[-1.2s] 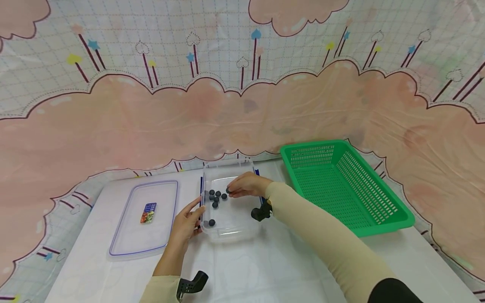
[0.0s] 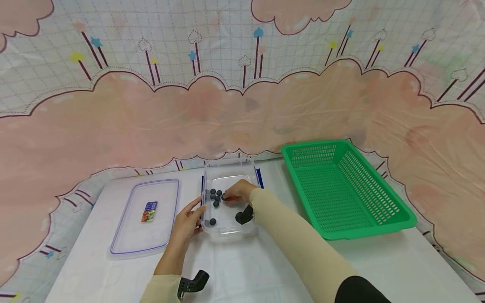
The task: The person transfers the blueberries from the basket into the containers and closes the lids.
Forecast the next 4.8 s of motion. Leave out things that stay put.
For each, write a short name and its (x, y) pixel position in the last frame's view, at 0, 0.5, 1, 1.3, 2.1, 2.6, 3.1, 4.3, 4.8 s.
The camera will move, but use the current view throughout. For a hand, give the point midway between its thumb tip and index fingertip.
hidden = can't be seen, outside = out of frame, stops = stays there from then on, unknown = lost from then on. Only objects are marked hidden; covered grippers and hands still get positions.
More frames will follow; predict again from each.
left hand: (199, 201) (199, 200) (198, 200) (199, 201) (199, 201) (147, 205) (112, 231) stops
right hand: (219, 197) (220, 198) (222, 197) (219, 192) (252, 176) (252, 176) (251, 177) (168, 217) (167, 218)

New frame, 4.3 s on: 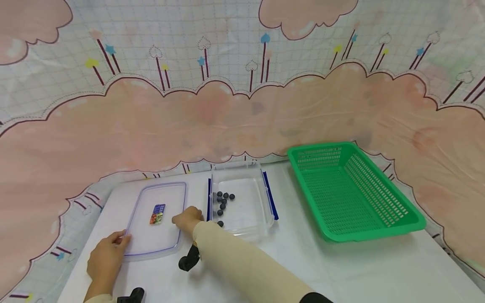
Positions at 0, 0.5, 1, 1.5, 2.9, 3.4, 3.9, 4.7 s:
clear plastic lid with blue rim and label: (156, 217) (156, 217) (154, 216) (150, 211) (190, 203) (211, 196) (231, 194) (241, 193)
left hand: (121, 234) (119, 232) (122, 232) (118, 226) (155, 199) (176, 191) (196, 186) (207, 189)
right hand: (176, 219) (175, 221) (175, 215) (173, 203) (215, 196) (236, 197) (254, 197) (263, 197)

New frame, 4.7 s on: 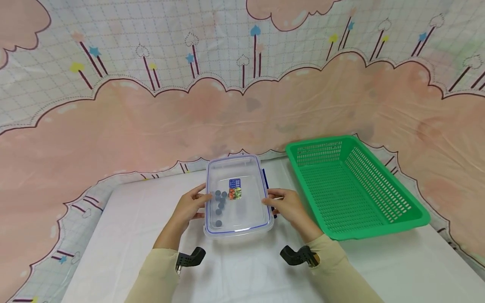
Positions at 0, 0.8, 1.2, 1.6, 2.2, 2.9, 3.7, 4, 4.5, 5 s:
left hand: (204, 189) (205, 189) (204, 189) (204, 190) (204, 188) (204, 188) (204, 189) (204, 189) (200, 200) (199, 199)

